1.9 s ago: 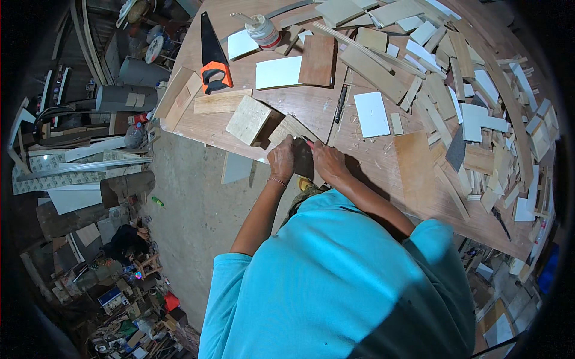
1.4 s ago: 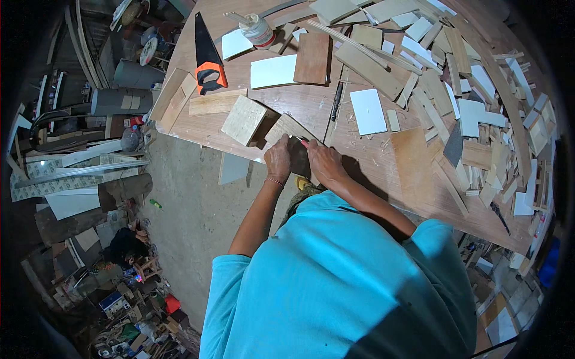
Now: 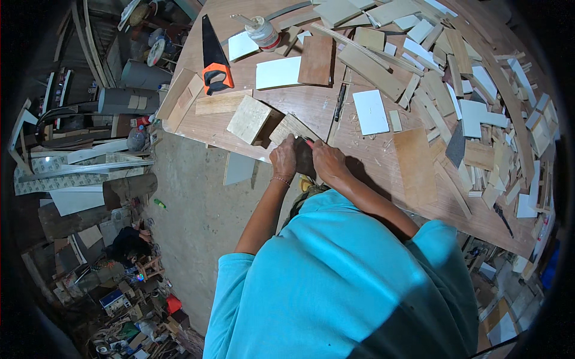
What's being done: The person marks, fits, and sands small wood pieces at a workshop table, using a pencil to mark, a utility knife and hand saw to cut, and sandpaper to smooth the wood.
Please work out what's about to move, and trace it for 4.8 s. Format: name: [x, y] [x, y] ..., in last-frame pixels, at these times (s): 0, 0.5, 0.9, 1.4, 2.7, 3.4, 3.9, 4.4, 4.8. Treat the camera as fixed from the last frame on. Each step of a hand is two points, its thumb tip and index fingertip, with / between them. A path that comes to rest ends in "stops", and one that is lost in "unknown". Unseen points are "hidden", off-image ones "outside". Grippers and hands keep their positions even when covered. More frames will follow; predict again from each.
small square plywood piece: [303, 155] [301, 151] [302, 153] [302, 154] [303, 151] [276, 175] [275, 186] [304, 193] [300, 162]
red utility knife: [310, 144] [311, 142] [310, 143] [314, 145] [314, 144] [295, 158] [288, 171] [320, 184] [328, 160]
left hand: [294, 144]/[291, 142] [293, 143]/[289, 141] [290, 142]/[290, 141] [291, 144]/[291, 142] [291, 142]/[291, 142] [272, 172]/[273, 165] [268, 188]/[268, 182] [302, 194]/[300, 186] [300, 167]/[294, 166]
right hand: [315, 148]/[319, 149] [316, 149]/[320, 150] [315, 149]/[319, 150] [317, 149]/[323, 151] [318, 151]/[322, 151] [287, 168]/[288, 160] [279, 183]/[279, 170] [310, 194]/[312, 182] [321, 160]/[325, 163]

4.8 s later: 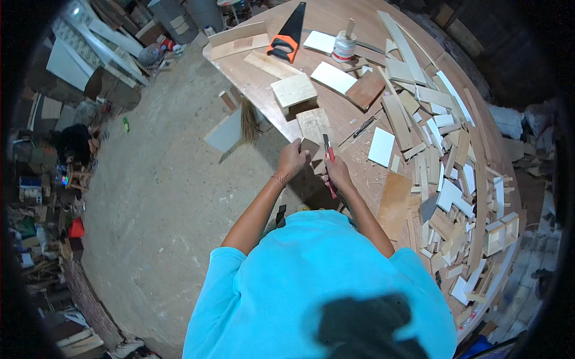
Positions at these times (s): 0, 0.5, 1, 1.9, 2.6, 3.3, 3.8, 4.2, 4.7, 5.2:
small square plywood piece: [308, 149] [312, 145] [312, 150] [314, 154] [313, 152] [313, 152] [315, 151] [313, 152] [308, 134] [278, 143]
red utility knife: [330, 162] [335, 150] [337, 148] [336, 142] [332, 141] [330, 145] [332, 144] [333, 149] [351, 143] [353, 145]
left hand: [306, 153]/[300, 149] [306, 141]/[304, 137] [304, 143]/[305, 140] [308, 148]/[307, 142] [311, 145]/[307, 142] [312, 146]/[309, 142] [313, 144]/[309, 141] [313, 143]/[308, 141] [310, 138]/[305, 134] [280, 143]/[283, 132]
right hand: [326, 158]/[325, 164] [331, 157]/[334, 159] [329, 155]/[332, 160] [329, 153]/[330, 155] [327, 153]/[328, 157] [324, 152]/[328, 156] [325, 152]/[328, 156] [326, 156]/[329, 159] [342, 147]/[344, 152] [308, 147]/[320, 130]

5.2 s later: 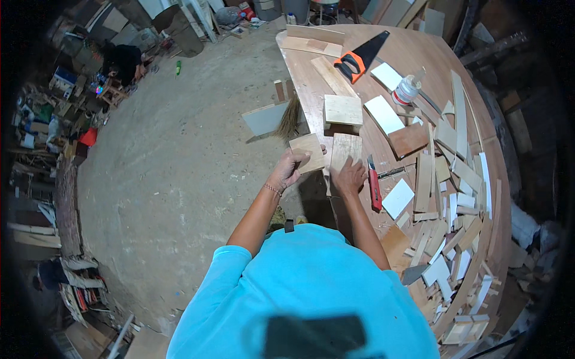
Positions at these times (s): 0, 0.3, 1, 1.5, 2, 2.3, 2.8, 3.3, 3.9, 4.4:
small square plywood piece: [307, 153] [292, 150] [293, 162] [293, 170] [299, 178] [304, 173] [301, 173] [308, 170] [318, 169] [321, 171]
rectangular wooden sanding block: [345, 162] [344, 163] [285, 187] [296, 164] [305, 154] [309, 152] [307, 160] [314, 162] [346, 179] [341, 189]
left hand: [310, 153]/[317, 145] [302, 161]/[298, 145] [301, 187]/[300, 170] [298, 178]/[296, 166] [304, 181]/[303, 169] [304, 175]/[303, 164] [299, 175]/[298, 160] [301, 176]/[305, 155] [314, 176]/[316, 153] [312, 177]/[314, 157]
right hand: [333, 169]/[351, 158] [333, 170]/[356, 152] [292, 199]/[296, 167] [302, 171]/[306, 143] [306, 159]/[314, 130] [309, 156]/[317, 130] [307, 165]/[316, 137] [311, 164]/[321, 141] [336, 185]/[354, 167] [327, 167]/[328, 161]

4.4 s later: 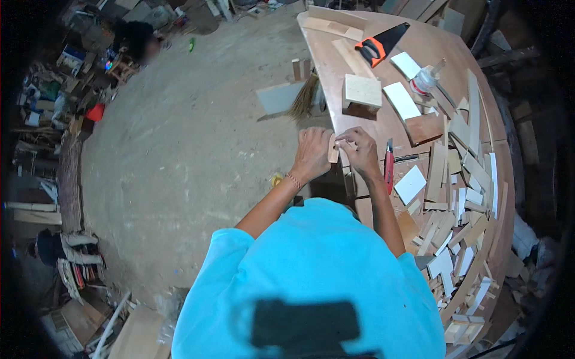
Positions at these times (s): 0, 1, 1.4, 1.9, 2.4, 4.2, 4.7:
small square plywood piece: [332, 149] [316, 147] [314, 145] [310, 150] [309, 151] [323, 161] [330, 153]
rectangular wooden sanding block: [361, 166] [361, 166] [353, 160] [342, 143] [330, 143] [342, 142] [366, 160]
left hand: [323, 155]/[326, 134] [317, 155]/[316, 136] [320, 155]/[322, 144] [312, 156]/[323, 144] [310, 158]/[315, 151] [319, 166]/[326, 157] [336, 149]/[334, 144]
right hand: [339, 145]/[340, 139] [326, 154]/[329, 153] [343, 168]/[362, 150] [334, 143]/[345, 126] [317, 152]/[330, 128] [331, 144]/[342, 124] [351, 156]/[368, 146]

